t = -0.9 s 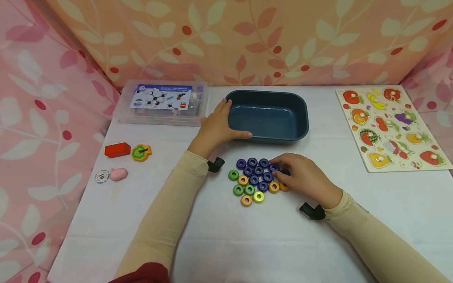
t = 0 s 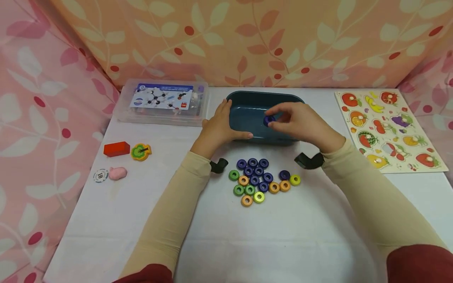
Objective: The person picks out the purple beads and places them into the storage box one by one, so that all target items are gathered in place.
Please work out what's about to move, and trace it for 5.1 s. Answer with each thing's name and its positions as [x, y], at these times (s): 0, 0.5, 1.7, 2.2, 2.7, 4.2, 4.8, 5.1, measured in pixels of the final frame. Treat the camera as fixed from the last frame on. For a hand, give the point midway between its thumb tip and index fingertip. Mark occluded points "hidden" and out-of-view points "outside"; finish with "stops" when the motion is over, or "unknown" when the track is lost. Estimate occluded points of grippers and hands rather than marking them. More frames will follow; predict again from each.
purple ring bead: [269, 120] [241, 107] stops
purple ring bead: [263, 164] [263, 164] [264, 164] [265, 144] [249, 109] stops
purple ring bead: [285, 175] [285, 175] [285, 175] [285, 175] [285, 175] [281, 172] [268, 107] [264, 111]
right hand: [267, 122] [242, 106] [262, 165] [262, 145] [249, 106] [277, 175] [266, 104] [261, 106]

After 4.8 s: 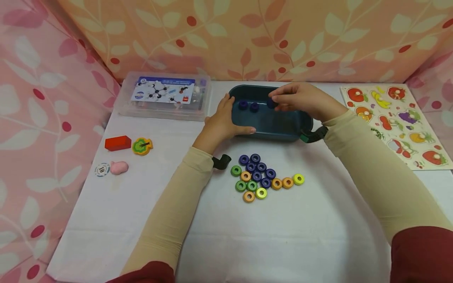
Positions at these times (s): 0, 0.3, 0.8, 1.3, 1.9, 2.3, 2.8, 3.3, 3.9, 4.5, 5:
purple ring bead: [255, 159] [255, 159] [255, 159] [255, 158] [261, 149] [276, 100] [277, 107] stops
purple ring bead: [243, 160] [243, 160] [243, 160] [243, 160] [243, 160] [243, 160] [243, 160] [243, 160] [246, 158] [290, 103] [289, 113]
right hand: [270, 100] [264, 101] [269, 117] [253, 159] [259, 148] [274, 100] [273, 102] [250, 149] [242, 160] [283, 105] [284, 102]

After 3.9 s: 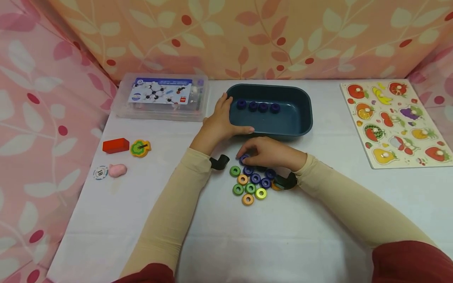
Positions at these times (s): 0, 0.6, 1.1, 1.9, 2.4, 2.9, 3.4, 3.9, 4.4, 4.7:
purple ring bead: [244, 159] [287, 102] [287, 113] stops
purple ring bead: [261, 167] [261, 167] [261, 167] [262, 166] [263, 157] [275, 117] stops
purple ring bead: [270, 175] [270, 175] [270, 175] [270, 175] [270, 175] [270, 175] [270, 175] [270, 175] [269, 174] [271, 157]
right hand: [240, 161] [281, 103] [283, 100] [259, 169] [261, 158] [274, 114] [279, 117] [271, 166] [267, 176] [267, 159]

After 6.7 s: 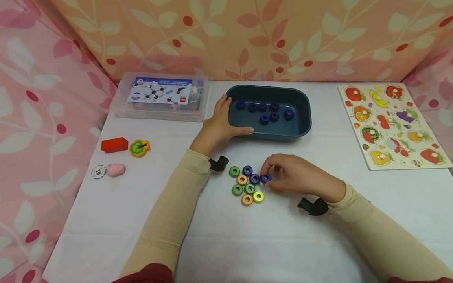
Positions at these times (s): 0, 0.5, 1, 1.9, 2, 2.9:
purple ring bead: [265, 178] [262, 113] [256, 113] stops
purple ring bead: [247, 171] [247, 171] [247, 171] [248, 170] [250, 168] [272, 123]
right hand: [265, 181] [260, 116] [257, 115] [245, 172] [247, 170] [267, 121]

